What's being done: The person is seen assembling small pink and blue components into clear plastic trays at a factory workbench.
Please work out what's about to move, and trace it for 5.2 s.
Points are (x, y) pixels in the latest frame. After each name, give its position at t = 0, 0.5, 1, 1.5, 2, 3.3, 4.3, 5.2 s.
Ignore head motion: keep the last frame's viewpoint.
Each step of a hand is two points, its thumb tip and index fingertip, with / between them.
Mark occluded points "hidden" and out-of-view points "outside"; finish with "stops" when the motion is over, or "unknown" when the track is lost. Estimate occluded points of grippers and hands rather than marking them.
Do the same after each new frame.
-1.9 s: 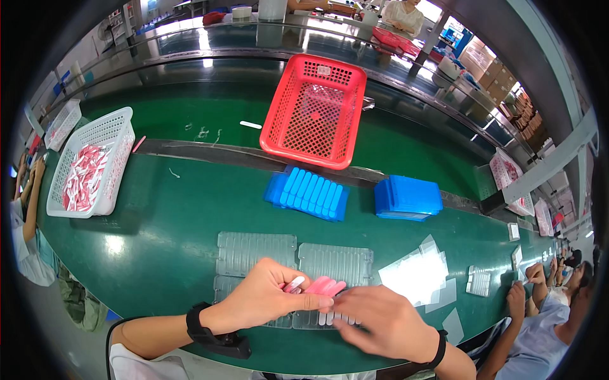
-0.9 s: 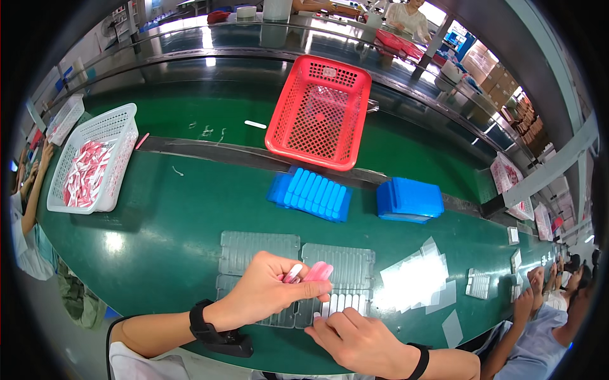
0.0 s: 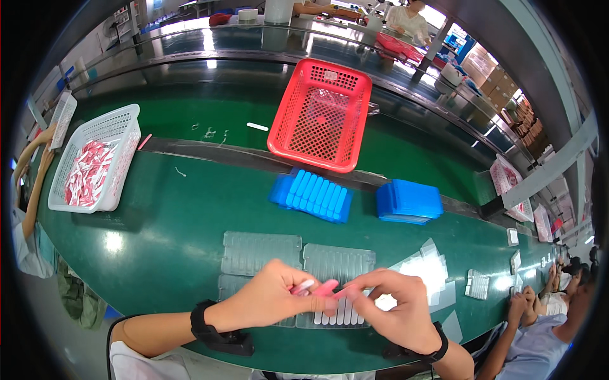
bunch of pink and white sticks: (315, 288) (305, 268) (313, 277) (312, 291) (300, 265) (299, 244) (303, 254) (304, 254)
pink and white stick: (341, 294) (311, 306) (311, 311) stops
pink and white stick: hidden hidden hidden (340, 282) (345, 282) (316, 278) (316, 261) (316, 261)
pink and white stick: hidden hidden hidden hidden hidden hidden (343, 263) (328, 254)
left hand: (335, 302)/(313, 309) (327, 281)/(325, 284) (326, 279)/(330, 294) (325, 301)/(331, 304) (312, 272)/(318, 278) (309, 250)/(314, 263) (319, 259)/(323, 271) (318, 260)/(322, 272)
right hand: (347, 302)/(345, 290) (324, 335)/(315, 322) (355, 300)/(356, 283) (353, 286)/(348, 274) (347, 289)/(351, 283) (312, 295)/(320, 274) (355, 268)/(360, 262) (325, 302)/(336, 252)

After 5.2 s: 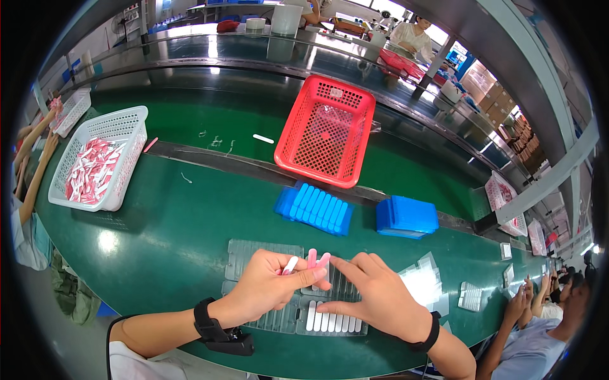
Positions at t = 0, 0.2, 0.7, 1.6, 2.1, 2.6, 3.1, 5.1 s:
bunch of pink and white sticks: (306, 263) (305, 261) (309, 266) (307, 270) (307, 270) (306, 292) (297, 298) (313, 299)
pink and white stick: hidden hidden hidden hidden hidden (340, 292) hidden (340, 275)
left hand: (320, 270)/(323, 281) (320, 265)/(324, 279) (324, 271)/(327, 284) (322, 277)/(327, 287) (323, 277)/(324, 291) (341, 302)/(326, 318) (311, 288)/(332, 287) (335, 299)/(344, 295)
right hand: (325, 310)/(337, 263) (327, 312)/(335, 267) (334, 316)/(332, 288) (337, 295)/(340, 288) (326, 306)/(338, 271) (345, 298)/(338, 288) (364, 286)/(350, 260) (347, 304)/(341, 285)

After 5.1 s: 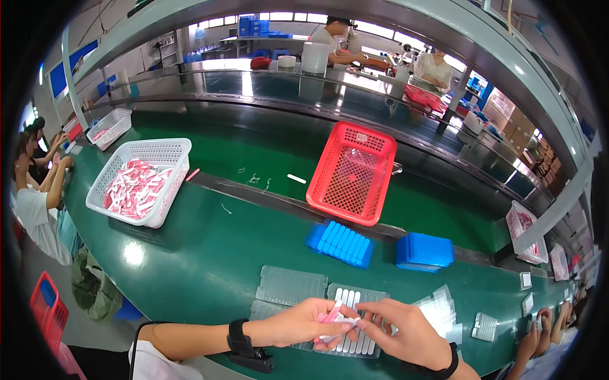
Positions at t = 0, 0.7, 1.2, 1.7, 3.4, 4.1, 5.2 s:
bunch of pink and white sticks: (332, 322) (340, 334) (340, 336) (321, 341) (349, 320) (341, 308) (332, 311)
pink and white stick: hidden hidden hidden hidden (393, 312) (361, 314) (367, 303)
left hand: (351, 322)/(360, 320) (344, 341)/(365, 332) (350, 340)/(363, 327) (373, 248)/(387, 242) (332, 310)/(344, 300) (353, 265)/(349, 266) (346, 316)/(349, 315)
right hand: (361, 327)/(357, 310) (368, 330)/(363, 317) (367, 338)/(361, 325) (372, 340)/(369, 330) (407, 316)/(405, 315) (374, 332)/(375, 328) (375, 322)/(375, 309)

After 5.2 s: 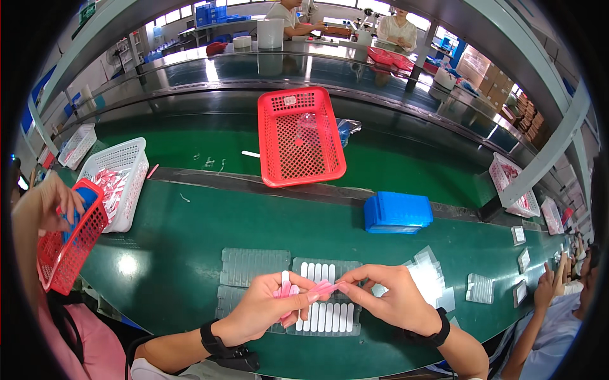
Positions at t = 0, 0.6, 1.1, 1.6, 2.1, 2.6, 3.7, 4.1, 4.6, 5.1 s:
bunch of pink and white sticks: (298, 289) (295, 287) (295, 293) (292, 292) (289, 291) (287, 292) (280, 288) (275, 286) (281, 288) (290, 293)
pink and white stick: (330, 289) (338, 282) (337, 277) stops
pink and white stick: hidden hidden (326, 292) (369, 281) (346, 281) (345, 278) stops
left hand: (313, 293)/(318, 291) (311, 291)/(312, 289) (318, 299)/(321, 298) (314, 296)/(319, 296) (313, 294)/(317, 294) (312, 294)/(316, 294) (306, 297)/(307, 301) (297, 289)/(298, 296) (303, 290)/(307, 296) (308, 299)/(316, 297)
right hand: (346, 296)/(345, 281) (358, 307)/(357, 300) (340, 308)/(337, 289) (374, 278)/(380, 272) (355, 292)/(358, 285) (340, 303)/(353, 283) (357, 302)/(353, 294) (345, 303)/(352, 290) (342, 304)/(363, 289) (371, 294)/(360, 274)

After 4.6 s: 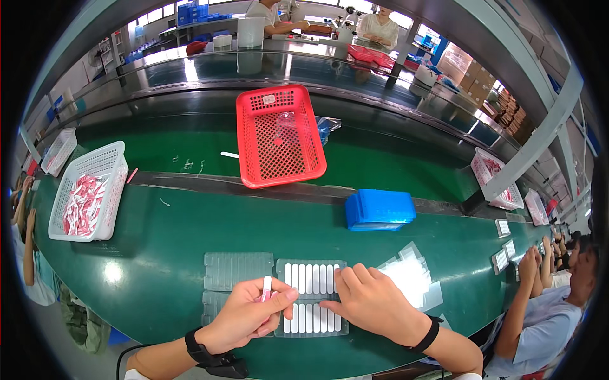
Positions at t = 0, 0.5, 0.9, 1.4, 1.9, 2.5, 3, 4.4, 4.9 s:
bunch of pink and white sticks: (266, 292) (276, 295) (286, 313) (289, 313) (291, 314) (295, 309) (271, 311) hidden hidden
left hand: (289, 292)/(294, 298) (294, 302)/(302, 298) (282, 309)/(313, 295) (295, 313)/(315, 291) (302, 316)/(317, 294) (304, 315)/(318, 288) (283, 292)/(286, 304) (67, 171)/(72, 190) (109, 162)/(109, 159)
right hand: (329, 304)/(349, 289) (357, 292)/(345, 273) (317, 316)/(306, 288) (318, 312)/(301, 289) (314, 309)/(303, 291) (312, 285)/(310, 282) (293, 301)/(298, 295) (419, 277)/(423, 264) (406, 207)/(411, 185)

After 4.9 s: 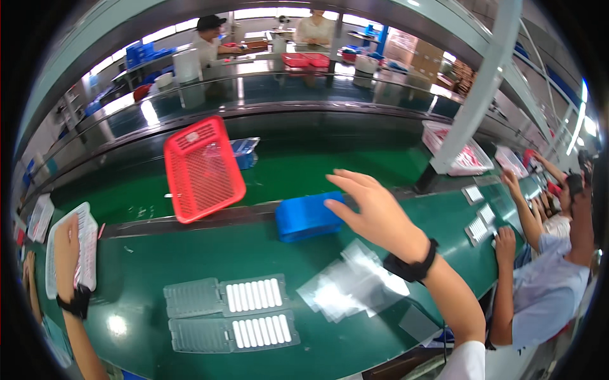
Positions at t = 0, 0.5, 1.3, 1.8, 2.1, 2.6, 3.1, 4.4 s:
blue plastic film sheet: (310, 212) (292, 262) (304, 325) (264, 335) (258, 333) (259, 335) (262, 338) (264, 342)
left hand: (77, 225)/(78, 221) (248, 339)/(241, 314) (261, 342)/(258, 332) (222, 341)/(220, 331) (217, 338)/(216, 328) (219, 339)/(215, 330) (220, 344)/(217, 334) (225, 348)/(223, 342)
right hand: (331, 207)/(333, 183) (313, 263)/(308, 245) (331, 315)/(324, 306) (440, 230)/(435, 216) (477, 234)/(475, 220) (439, 267)/(443, 250) (373, 338)/(386, 278) (471, 237)/(467, 219)

